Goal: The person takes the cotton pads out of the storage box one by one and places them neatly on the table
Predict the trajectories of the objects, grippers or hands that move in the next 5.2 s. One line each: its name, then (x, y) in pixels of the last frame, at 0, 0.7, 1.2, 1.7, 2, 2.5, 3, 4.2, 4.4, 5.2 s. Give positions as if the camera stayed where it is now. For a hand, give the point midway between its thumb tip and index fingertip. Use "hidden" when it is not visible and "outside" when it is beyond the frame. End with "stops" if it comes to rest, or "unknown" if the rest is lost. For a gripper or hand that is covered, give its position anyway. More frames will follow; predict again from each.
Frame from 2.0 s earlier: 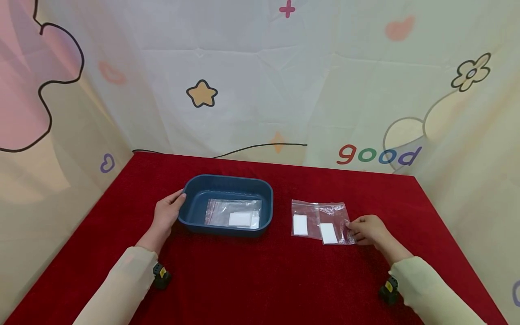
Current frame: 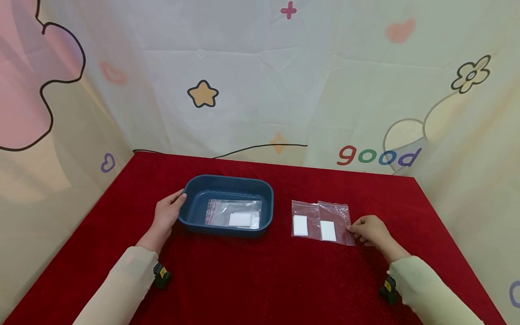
right hand: (347, 227) (351, 217) (347, 199) (330, 185) (315, 180) (289, 177) (268, 180) (245, 186) (245, 189) (247, 196)

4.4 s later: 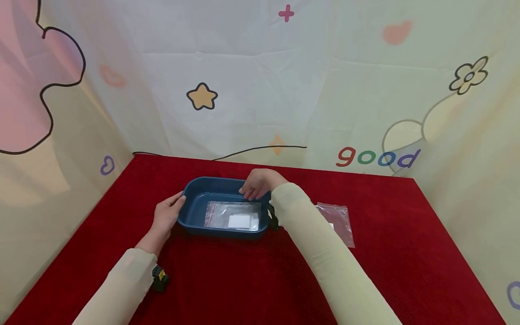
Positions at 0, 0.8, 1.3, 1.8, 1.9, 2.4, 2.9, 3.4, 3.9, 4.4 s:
clear zip bag with white cotton pad: (235, 216) (235, 216) (234, 216) (233, 215) (233, 215) (228, 211) (227, 207) (230, 198) (234, 191) (236, 188)
right hand: (244, 191) (246, 197) (245, 203) (243, 203) (242, 203) (240, 200) (238, 196) (241, 189) (248, 185) (249, 185)

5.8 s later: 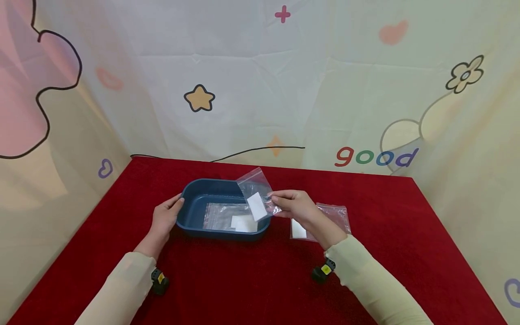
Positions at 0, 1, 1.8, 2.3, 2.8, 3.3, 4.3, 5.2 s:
clear zip bag with white cotton pad: (258, 194) (294, 202) (329, 210) (346, 216) (358, 218) (362, 221) (365, 226) (365, 228)
right hand: (273, 195) (303, 203) (335, 211) (351, 216) (363, 218) (367, 220) (374, 227) (374, 229)

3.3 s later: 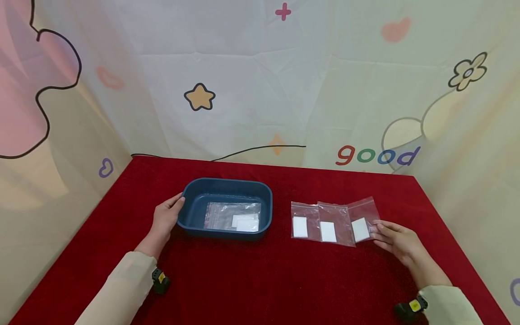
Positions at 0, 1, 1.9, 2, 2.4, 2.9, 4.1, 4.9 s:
right hand: (369, 220) (376, 226) (375, 228) (375, 228) (375, 228) (375, 229) (379, 223) (374, 202)

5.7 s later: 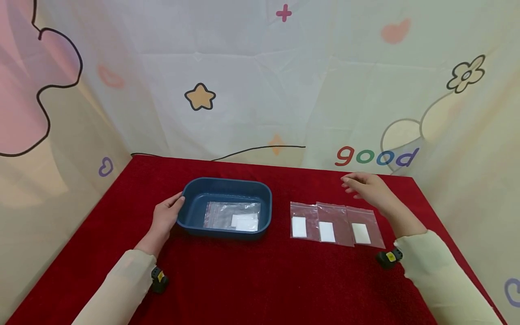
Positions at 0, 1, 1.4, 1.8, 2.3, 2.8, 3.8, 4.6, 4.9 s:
right hand: (339, 179) (290, 178) (272, 175) (256, 178) (244, 182) (237, 187) (239, 198) (242, 203) (244, 207)

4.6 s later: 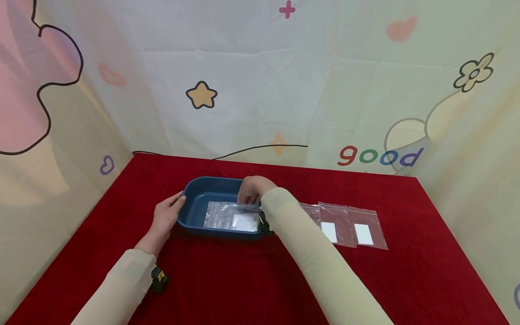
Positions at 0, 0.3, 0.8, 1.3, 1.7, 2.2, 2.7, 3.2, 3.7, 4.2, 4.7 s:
clear zip bag with white cotton pad: (235, 217) (235, 217) (233, 216) (231, 212) (233, 206) (236, 201) (242, 198) (247, 189) (258, 179) (279, 175) (299, 197)
right hand: (243, 203) (246, 206) (248, 204) (246, 201) (246, 194) (246, 187) (247, 185) (251, 178) (267, 164) (292, 160) (313, 183)

